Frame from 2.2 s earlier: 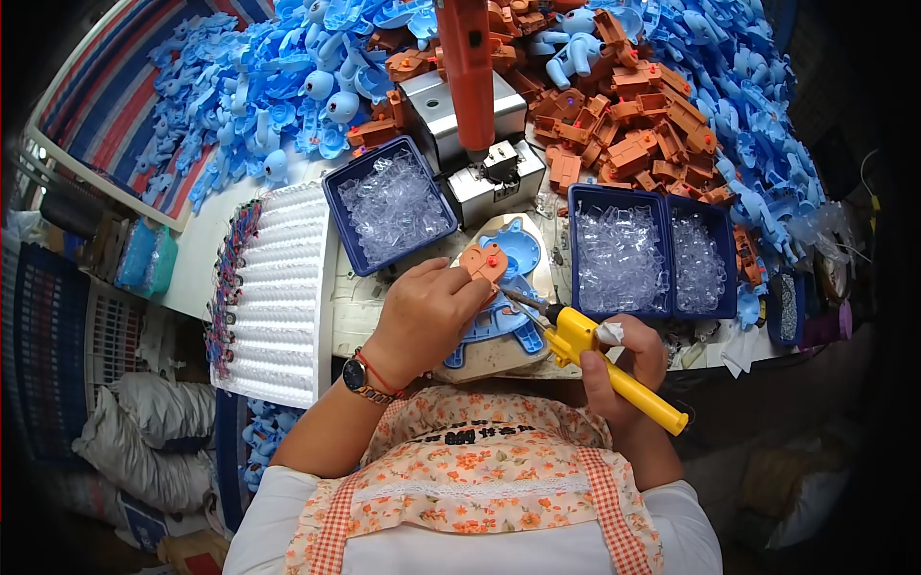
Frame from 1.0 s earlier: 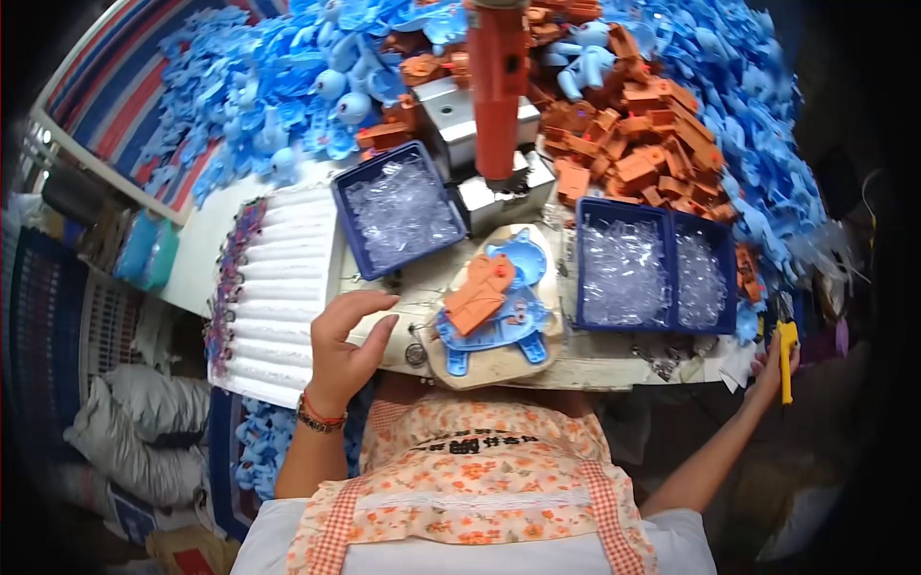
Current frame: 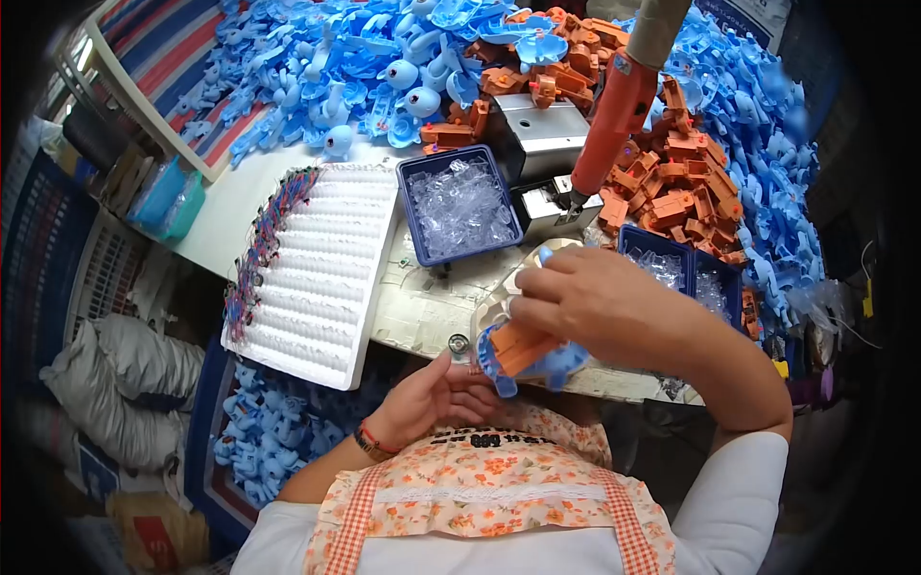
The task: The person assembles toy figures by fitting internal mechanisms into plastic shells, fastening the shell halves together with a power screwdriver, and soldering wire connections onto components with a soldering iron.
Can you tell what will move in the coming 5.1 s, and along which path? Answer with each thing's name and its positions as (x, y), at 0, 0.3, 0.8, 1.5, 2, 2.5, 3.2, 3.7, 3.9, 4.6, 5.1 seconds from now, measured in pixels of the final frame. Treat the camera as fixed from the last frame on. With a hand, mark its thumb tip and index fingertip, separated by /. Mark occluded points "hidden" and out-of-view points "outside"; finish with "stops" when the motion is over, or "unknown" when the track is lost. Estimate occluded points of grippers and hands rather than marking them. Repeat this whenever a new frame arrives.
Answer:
orange toy mechanism: (521, 345) (529, 313) (527, 301) (541, 314) (505, 399) (533, 355) stops
small round speaker with wires: (459, 345) (459, 345) (459, 345) (459, 345) (449, 349) (479, 322) (525, 278) (420, 297) (425, 304) (420, 302) (404, 301)
blue cat-shaped shell half: (540, 359) (537, 338) (547, 326) (534, 303) stops
left hand: (441, 349)/(488, 377) (482, 370)/(497, 378) (518, 379)/(534, 348) (515, 375)/(521, 346) (421, 372)/(444, 380) (476, 281)/(495, 276) (485, 289)/(499, 274) (501, 294)/(513, 280) (503, 295)/(514, 278) (477, 297)/(488, 296) (485, 325)/(500, 292)
right hand: (560, 321)/(531, 310) (559, 300)/(535, 286) (557, 295)/(529, 278) (569, 307)/(547, 287) (538, 393)/(520, 379) (561, 378)/(552, 366) (526, 294)/(516, 266) (502, 259)/(499, 236) (506, 268)/(505, 249) (530, 297)/(529, 288) (540, 316)/(535, 308)

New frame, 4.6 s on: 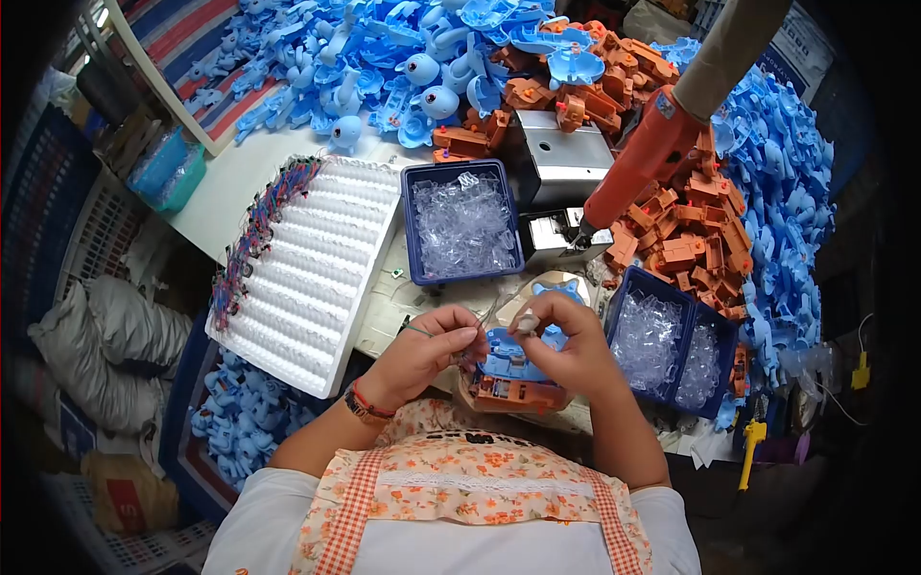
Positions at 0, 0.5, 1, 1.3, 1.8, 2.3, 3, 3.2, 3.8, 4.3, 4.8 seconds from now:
orange toy mechanism: (518, 392) (518, 392) (518, 392) (518, 392) (518, 392) (518, 392) (518, 392) (518, 392) (510, 384) (512, 354) (510, 355)
small round speaker with wires: (407, 325) (392, 323) (404, 326) (424, 344) (422, 340) (421, 332) (422, 330) (423, 326) (436, 294) (442, 279) (438, 309)
left hand: (467, 331)/(478, 329) (471, 361)/(492, 327) (481, 342)/(485, 343) (484, 343)/(481, 335) (492, 337)/(491, 332) (495, 339)/(496, 332) (495, 348)/(501, 320) (496, 344)/(502, 316) (507, 315)/(512, 293) (508, 303)/(512, 284) (514, 331)/(516, 285)
right hand: (522, 338)/(521, 329) (528, 356)/(525, 350) (535, 359)/(530, 356) (534, 347)/(532, 338) (528, 352)/(521, 345) (534, 347)/(526, 345) (525, 348)/(521, 342) (541, 390)/(542, 369) (536, 399)/(531, 390) (542, 382)/(530, 362) (539, 384)/(531, 363)

